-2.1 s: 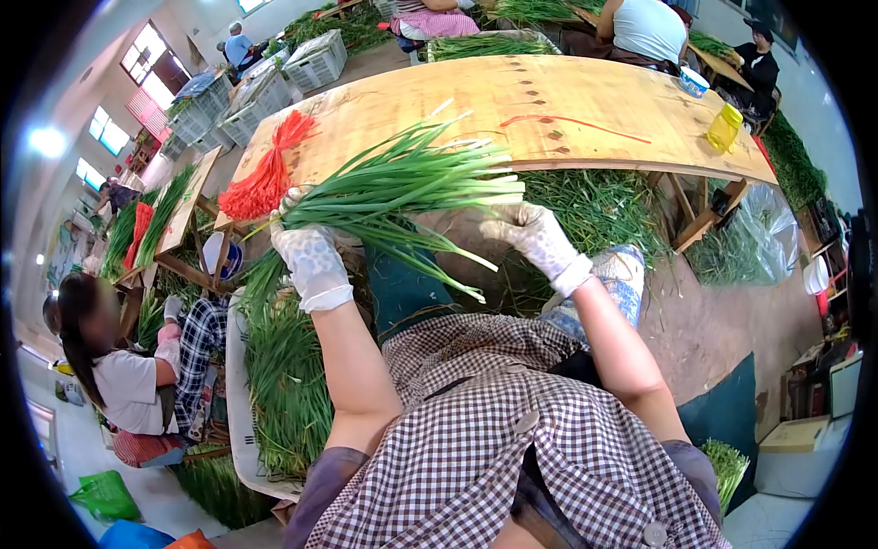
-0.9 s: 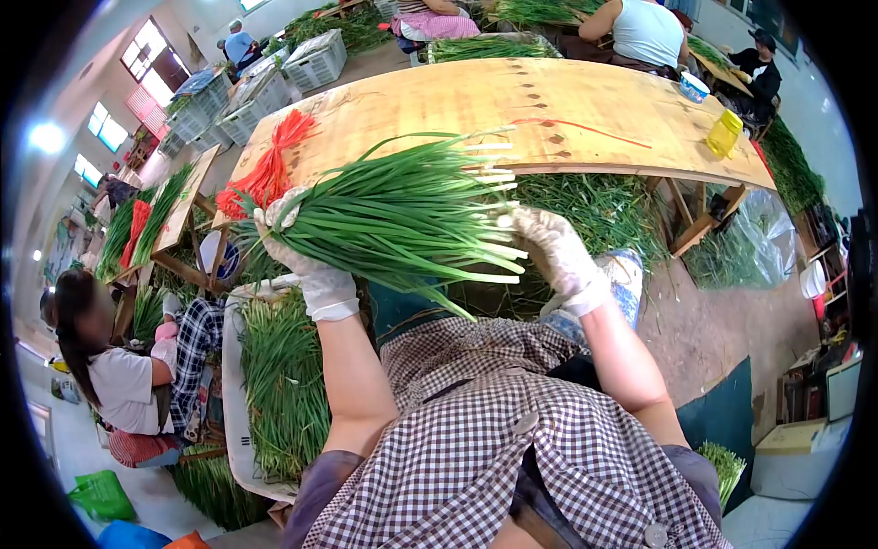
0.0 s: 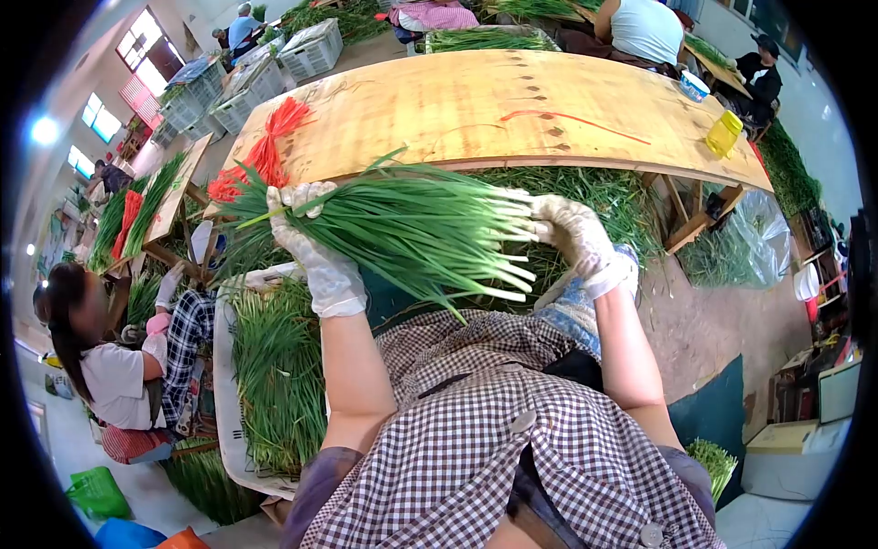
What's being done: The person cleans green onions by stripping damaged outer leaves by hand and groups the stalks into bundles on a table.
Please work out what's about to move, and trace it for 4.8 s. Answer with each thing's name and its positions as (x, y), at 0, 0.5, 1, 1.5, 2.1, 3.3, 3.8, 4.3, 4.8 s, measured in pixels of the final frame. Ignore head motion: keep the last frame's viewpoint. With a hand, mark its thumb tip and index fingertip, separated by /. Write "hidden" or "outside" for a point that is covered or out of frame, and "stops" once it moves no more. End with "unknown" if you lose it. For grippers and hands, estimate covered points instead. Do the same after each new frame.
left hand: (270, 191)/(288, 212) (277, 193)/(289, 205) (290, 188)/(304, 199) (283, 187)/(300, 198) (263, 197)/(277, 218) (276, 201)/(289, 218) (271, 202)/(287, 217) (262, 205)/(275, 215) (278, 209)/(297, 209)
right hand: (544, 203)/(533, 203) (502, 220)/(508, 183) (535, 193)/(525, 189) (565, 149)/(550, 141) (546, 172)/(534, 170) (506, 200)/(495, 184) (583, 196)/(587, 185) (555, 180)/(545, 185) (494, 232)/(488, 224)

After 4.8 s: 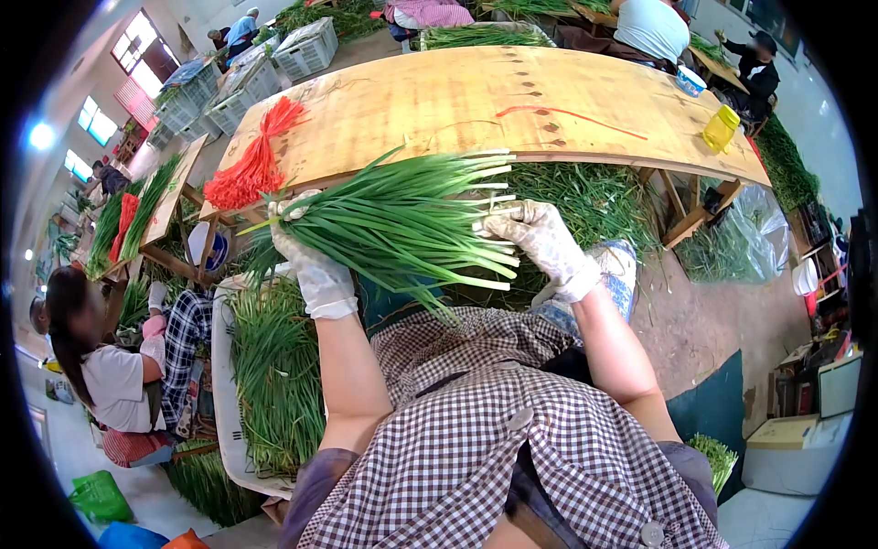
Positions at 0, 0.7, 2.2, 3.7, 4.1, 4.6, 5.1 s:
bunch of green onions: (380, 220) (381, 226) (373, 236) (373, 247) (354, 253) (362, 255) (363, 253)
left hand: (272, 208)/(291, 208) (254, 210)/(275, 232) (247, 215)/(270, 235) (250, 234)/(275, 254) (218, 260)/(243, 270) (240, 247)/(259, 262) (237, 244)/(258, 260)
right hand: (489, 229)/(483, 221) (498, 193)/(489, 180) (526, 228)/(525, 225) (489, 223)/(482, 217) (572, 195)/(573, 187) (480, 222)/(469, 227) (485, 234)/(479, 218)

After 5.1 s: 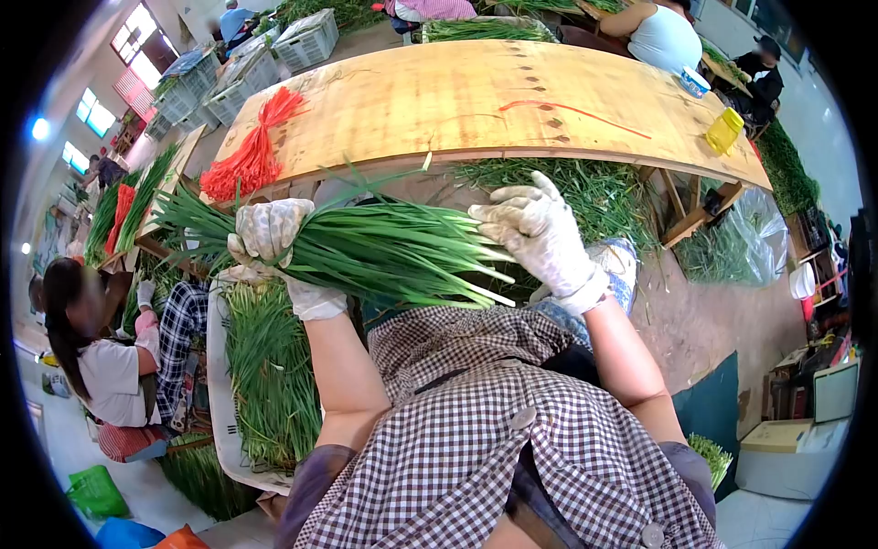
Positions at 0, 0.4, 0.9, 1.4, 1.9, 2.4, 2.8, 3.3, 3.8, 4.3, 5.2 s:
bunch of green onions: (364, 247) (362, 250) (352, 250) (339, 253) (351, 278) (352, 285) (356, 275) (343, 284) (348, 276) (335, 289) (339, 283)
left hand: (233, 236)/(254, 252) (234, 234)/(255, 253) (216, 246)/(247, 262) (209, 259)/(234, 268) (292, 264)/(305, 252) (202, 281)/(221, 304) (240, 247)/(247, 283) (219, 268)/(237, 294) (215, 272)/(237, 285) (200, 303)/(215, 317) (202, 280)/(214, 301)
right hand: (488, 230)/(483, 212) (487, 243)/(489, 230) (510, 255)/(517, 247) (544, 240)/(543, 243) (474, 205)/(456, 197) (493, 246)/(477, 215) (525, 184)/(493, 189) (454, 251)/(448, 237) (571, 141)/(535, 156) (502, 253)/(476, 221) (463, 243)/(456, 236)

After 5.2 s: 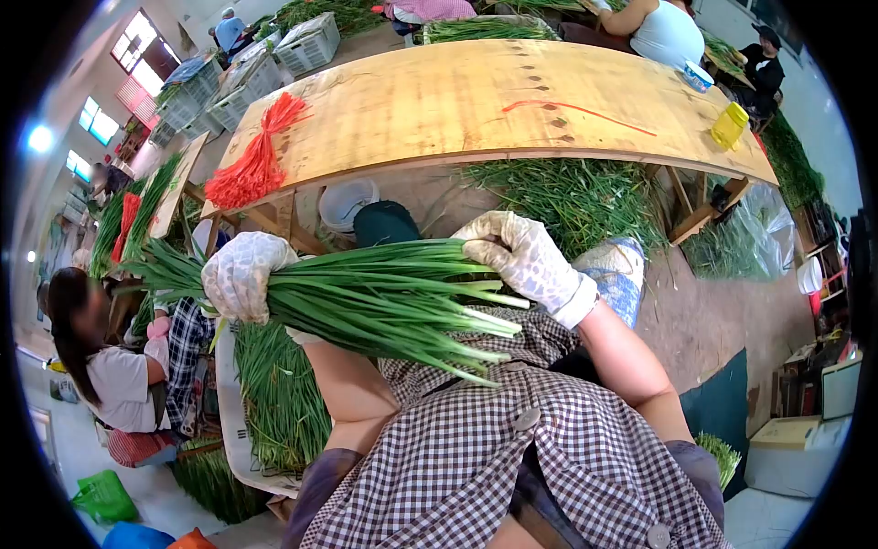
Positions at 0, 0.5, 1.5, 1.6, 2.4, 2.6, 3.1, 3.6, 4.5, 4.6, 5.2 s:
bunch of green onions: (343, 295) (343, 294) (353, 294) (354, 294) (359, 291) (347, 284) (356, 251) (368, 214) (381, 217) (376, 212) (361, 182)
left hand: (206, 294)/(219, 314) (212, 300)/(223, 314) (216, 294)/(230, 302) (217, 293)/(230, 301) (220, 282)/(234, 285) (215, 282)/(236, 286) (233, 226)/(246, 242) (261, 231)/(274, 210) (256, 208)/(269, 220) (249, 200)/(261, 214) (254, 205)/(263, 207)
right hand: (467, 251)/(460, 244) (488, 252)/(472, 244) (468, 264)/(460, 243) (473, 267)/(465, 247) (486, 251)/(477, 236) (504, 204)/(496, 208) (502, 235)/(484, 212) (516, 236)/(516, 200) (490, 242)/(477, 217) (502, 243)/(488, 218) (475, 231)/(465, 226)

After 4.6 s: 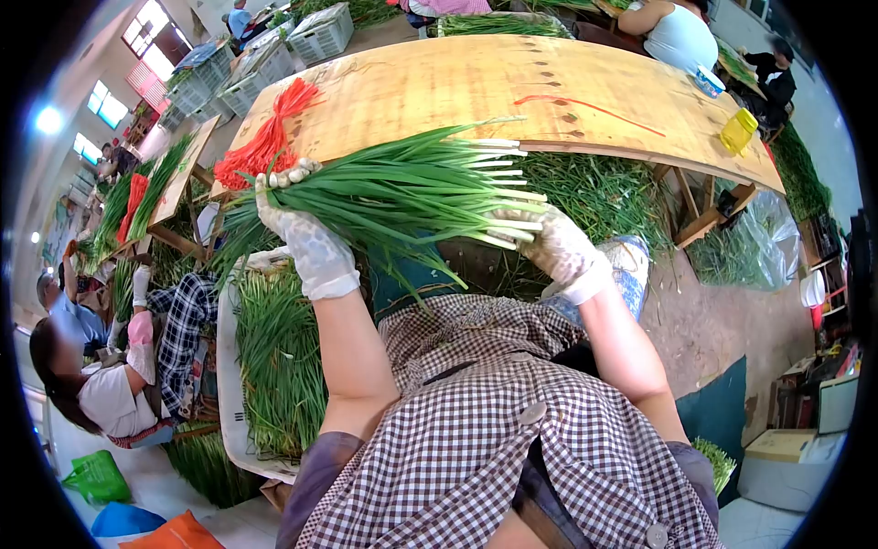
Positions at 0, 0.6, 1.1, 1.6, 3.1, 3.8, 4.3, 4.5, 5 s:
bunch of green onions: (387, 192) (373, 165) (372, 163) (390, 159) (372, 189) (367, 172) (351, 191) (349, 192) (372, 180)
left hand: (260, 177)/(272, 190) (265, 183)/(273, 185) (273, 179)/(279, 172) (288, 167)/(299, 173) (250, 196)/(272, 180) (244, 188)/(259, 196) (238, 177)/(257, 195) (234, 172)/(255, 190) (294, 88)/(311, 94)
right hand: (510, 229)/(497, 204) (484, 215)/(474, 210) (513, 327)/(487, 323) (429, 243)/(412, 247) (536, 195)/(532, 176) (478, 300)/(461, 292) (555, 312)/(533, 311) (543, 276)/(542, 175) (489, 243)/(411, 241)

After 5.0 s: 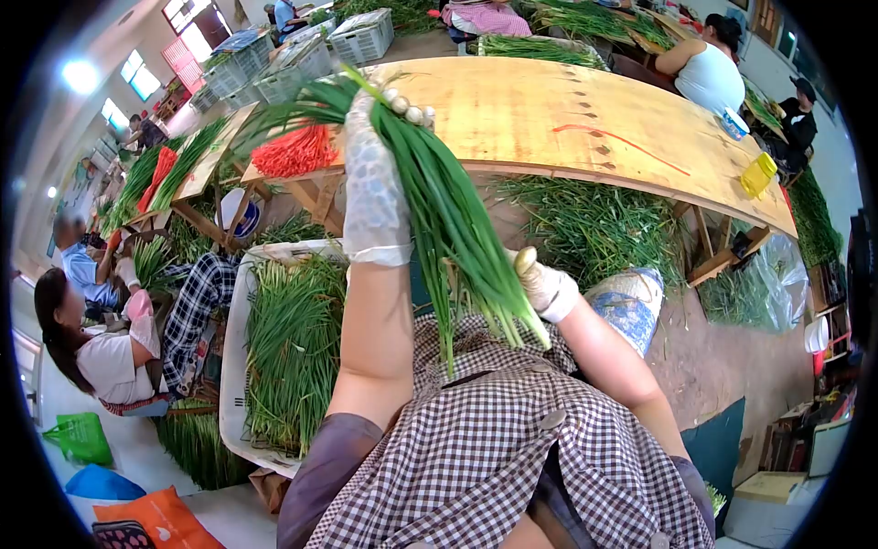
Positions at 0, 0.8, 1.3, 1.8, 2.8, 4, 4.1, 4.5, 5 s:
bunch of green onions: (432, 185) (422, 161) (558, 232) outside (456, 110) (454, 123) (449, 107) (462, 110) (467, 113)
left hand: (369, 86)/(385, 95) (340, 110)/(361, 119) (348, 142)/(347, 138) (484, 142)/(477, 129) (491, 167)/(488, 162) (440, 167)/(453, 174) (447, 161)/(453, 162) (450, 163)/(462, 160) (459, 176)/(463, 172)
right hand: (531, 258)/(452, 249) (515, 254)/(500, 208) (605, 259)/(609, 245) (667, 43)/(659, 33) (489, 100)/(486, 87) (508, 193)/(508, 173) (467, 178)/(459, 156) (484, 178)/(497, 176) (518, 247)/(521, 246)

